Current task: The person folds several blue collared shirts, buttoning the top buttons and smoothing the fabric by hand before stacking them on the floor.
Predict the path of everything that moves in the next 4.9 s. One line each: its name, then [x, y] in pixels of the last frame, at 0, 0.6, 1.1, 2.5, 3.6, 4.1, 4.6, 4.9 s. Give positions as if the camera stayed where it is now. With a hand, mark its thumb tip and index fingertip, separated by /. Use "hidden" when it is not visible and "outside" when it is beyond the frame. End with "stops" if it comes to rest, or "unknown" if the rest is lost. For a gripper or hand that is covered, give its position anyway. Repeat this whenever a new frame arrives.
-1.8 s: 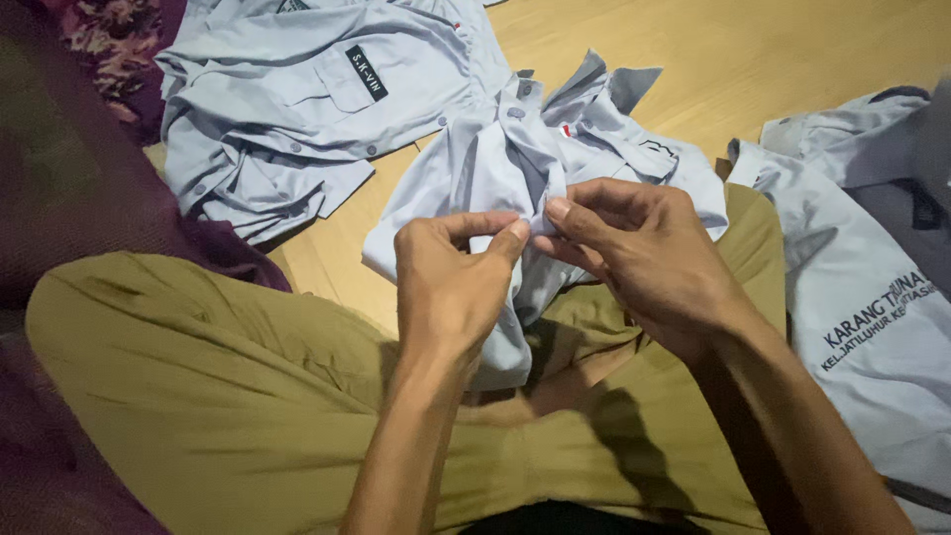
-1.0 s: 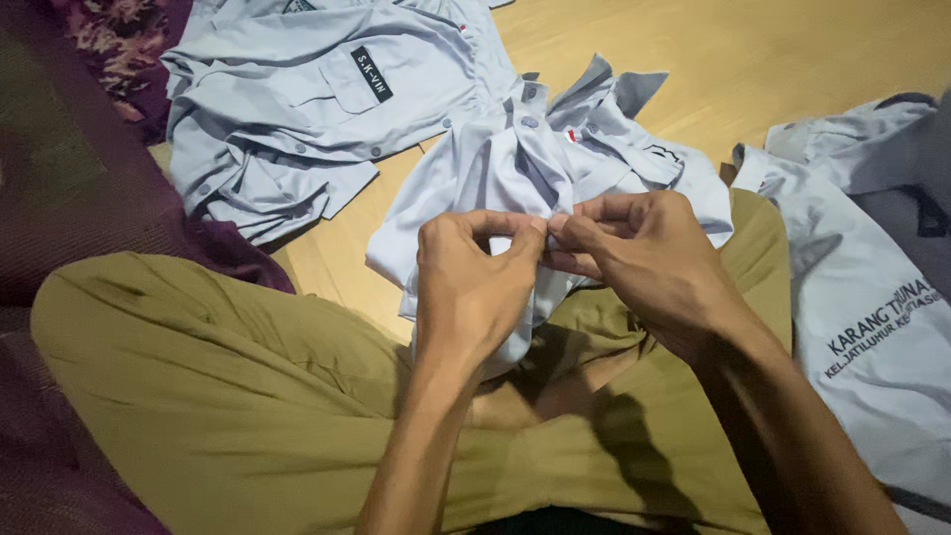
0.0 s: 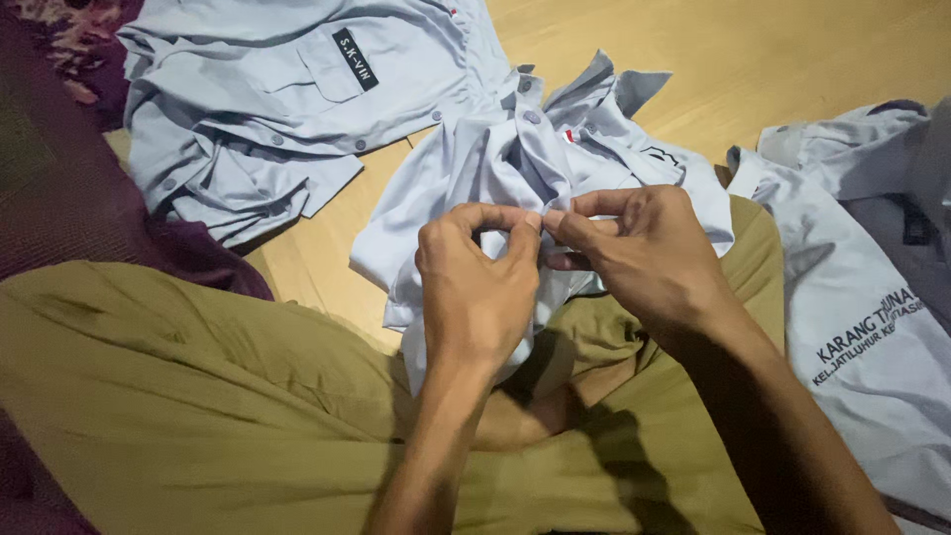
right hand: [542, 212]/[554, 239] [567, 230]/[565, 231] [559, 225]/[564, 241] [553, 235]/[557, 244] stops

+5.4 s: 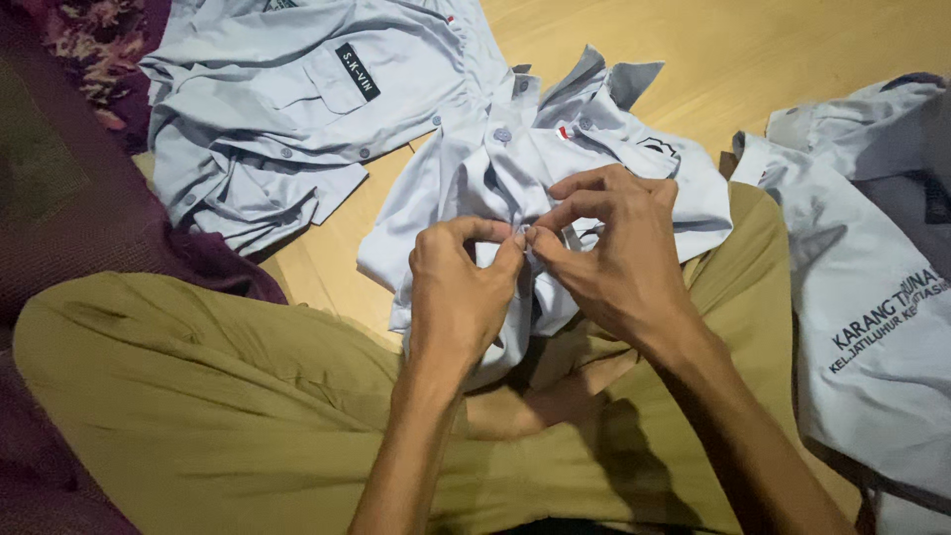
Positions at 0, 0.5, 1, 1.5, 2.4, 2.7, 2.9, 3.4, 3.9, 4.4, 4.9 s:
light blue collared shirt with colorful crest patch: [532, 193] [533, 185] [531, 202] [528, 197] [539, 246] [558, 205] [517, 216] [507, 210] [512, 217] [486, 183] [473, 197]
left hand: [514, 244]/[512, 248] [512, 222]/[501, 237] [490, 215]/[511, 148] [427, 168]/[414, 87] [420, 179]/[436, 190] [513, 254]/[457, 211] [375, 231]/[382, 195] [345, 257]/[341, 243] [390, 269]/[380, 244] [194, 188]/[221, 153] [257, 203]/[150, 159]
right hand: [536, 233]/[542, 239] [528, 222]/[520, 225] [532, 183]/[520, 164] [577, 133]/[577, 114] [534, 222]/[553, 212] [501, 303]/[460, 234] [565, 249]/[561, 211] [642, 231]/[668, 201] [649, 144]/[614, 67] [713, 94]/[700, 92] [631, 149]/[701, 144]

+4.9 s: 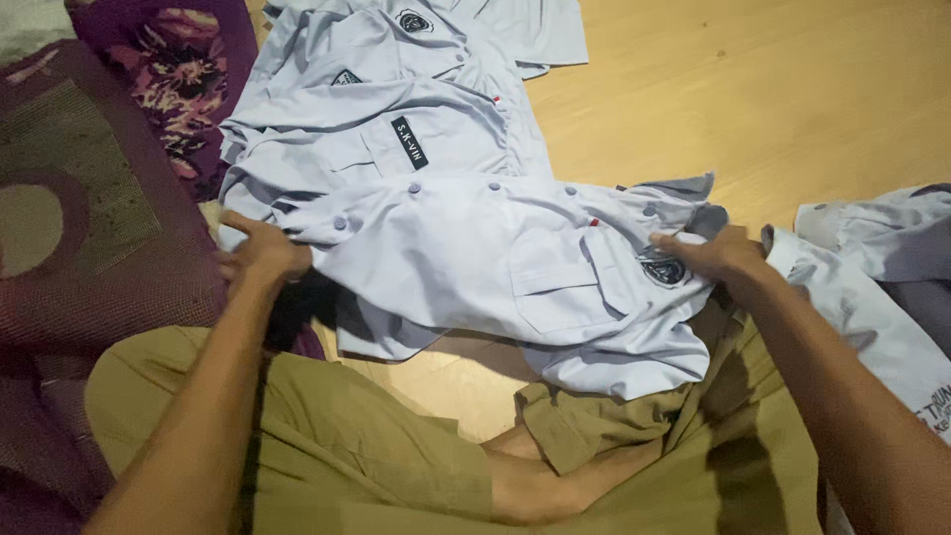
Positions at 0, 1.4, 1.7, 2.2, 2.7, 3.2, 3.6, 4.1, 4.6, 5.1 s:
light blue collared shirt with colorful crest patch: [505, 267] [507, 257] [507, 262] [503, 277] [504, 277] [511, 258] [506, 263] [491, 257] [486, 251] [504, 242]
left hand: [305, 259]/[217, 215] [232, 221]/[202, 209] [314, 263]/[292, 252] [212, 234]/[201, 239] [444, 298]/[433, 307] [327, 240]/[313, 246] [322, 284]/[313, 286] [423, 288]/[419, 263] [573, 331]/[551, 305] [467, 251]/[468, 192]
right hand: [659, 233]/[728, 232] [744, 210]/[771, 231] [726, 224]/[761, 232] [758, 216]/[796, 225] [738, 229]/[760, 223] [737, 252]/[798, 232] [744, 222]/[752, 234] [688, 263]/[780, 235] [722, 317]/[689, 267] [747, 198]/[734, 205]

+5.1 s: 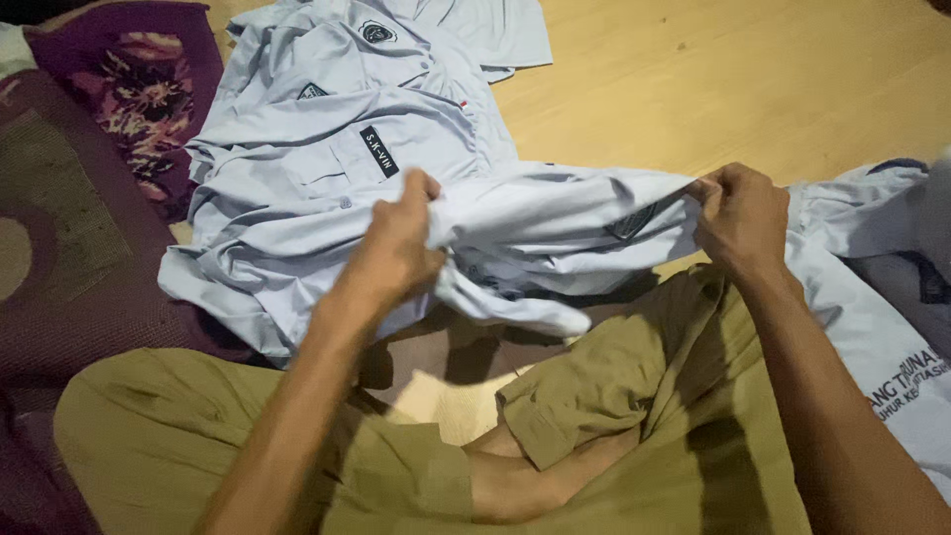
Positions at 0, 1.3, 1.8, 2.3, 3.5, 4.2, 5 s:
light blue collared shirt with colorful crest patch: [475, 245] [455, 256] [459, 264] [474, 263] [447, 256] [477, 290] [470, 275]
left hand: [437, 256]/[434, 198] [276, 252]/[274, 245] [307, 272]/[310, 249] [330, 243]/[315, 231] [344, 252]/[313, 180] [389, 284]/[364, 296] [425, 224]/[406, 210]
right hand: [709, 187]/[698, 195] [701, 235]/[719, 220] [660, 239]/[646, 225] [693, 204]/[661, 182] [612, 221]/[618, 176] [568, 217]/[582, 226] [626, 226]/[657, 234]

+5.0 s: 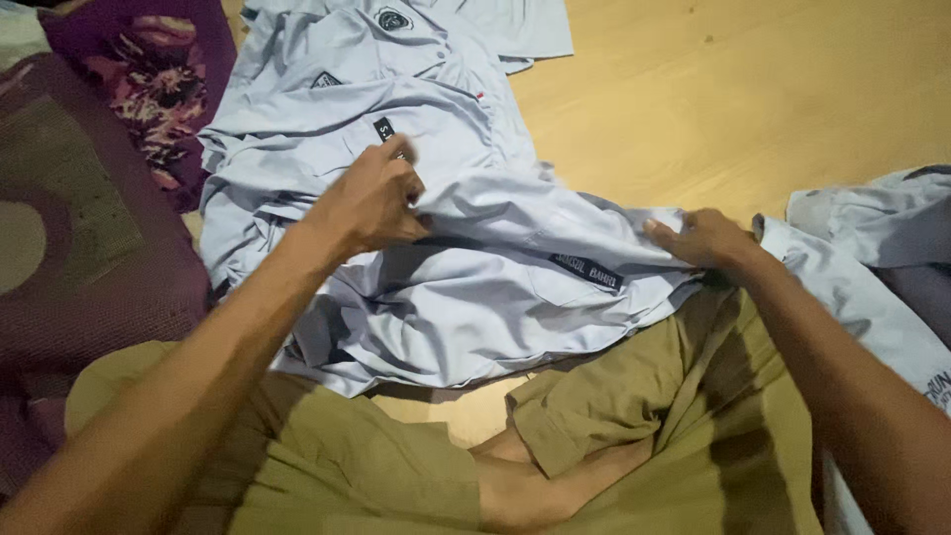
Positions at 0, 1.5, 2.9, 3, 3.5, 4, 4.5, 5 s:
light blue collared shirt with colorful crest patch: [483, 275] [495, 265] [468, 254] [466, 251] [474, 256] [491, 257] [501, 275] [507, 276]
left hand: [439, 223]/[420, 208] [324, 241]/[236, 160] [264, 266]/[253, 242] [265, 241]/[183, 245] [277, 254]/[271, 227] [428, 246]/[401, 188] [461, 352]/[408, 304] [392, 363]/[403, 314]
right hand: [645, 229]/[677, 237] [798, 241]/[811, 219] [735, 249]/[728, 253] [731, 240]/[731, 248] [748, 219]/[768, 243] [630, 290]/[630, 297] [605, 224]/[659, 260] [603, 206]/[644, 209]

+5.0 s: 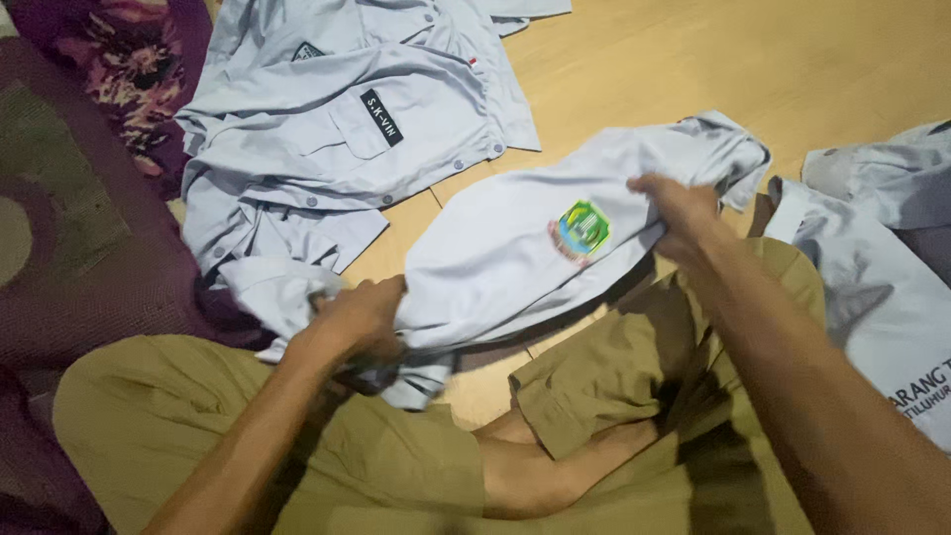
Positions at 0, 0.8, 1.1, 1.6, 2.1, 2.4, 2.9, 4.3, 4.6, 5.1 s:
light blue collared shirt with colorful crest patch: [505, 253] [882, 179] [912, 211] [943, 257] outside outside hidden hidden hidden hidden
light blue collared shirt with S.K-VIN name tag: [339, 146] [339, 146] [339, 146] [339, 146] [339, 146] [339, 146] [339, 146] [339, 196] [351, 200] [419, 221]
left hand: [391, 345]/[401, 294] [586, 192]/[619, 138] [652, 169]/[716, 69] [665, 219]/[758, 143] [738, 152]/[821, 89] [539, 181]/[541, 155] [406, 240]/[400, 212] [513, 275]/[505, 257] [354, 244]/[301, 198] [436, 271]/[427, 239]
right hand: [605, 174]/[647, 176] outside outside [949, 367]/outside outside [795, 236]/[808, 216] [571, 237]/[572, 224] [486, 203]/[512, 196] [503, 196]/[522, 184] [611, 153]/[619, 126]

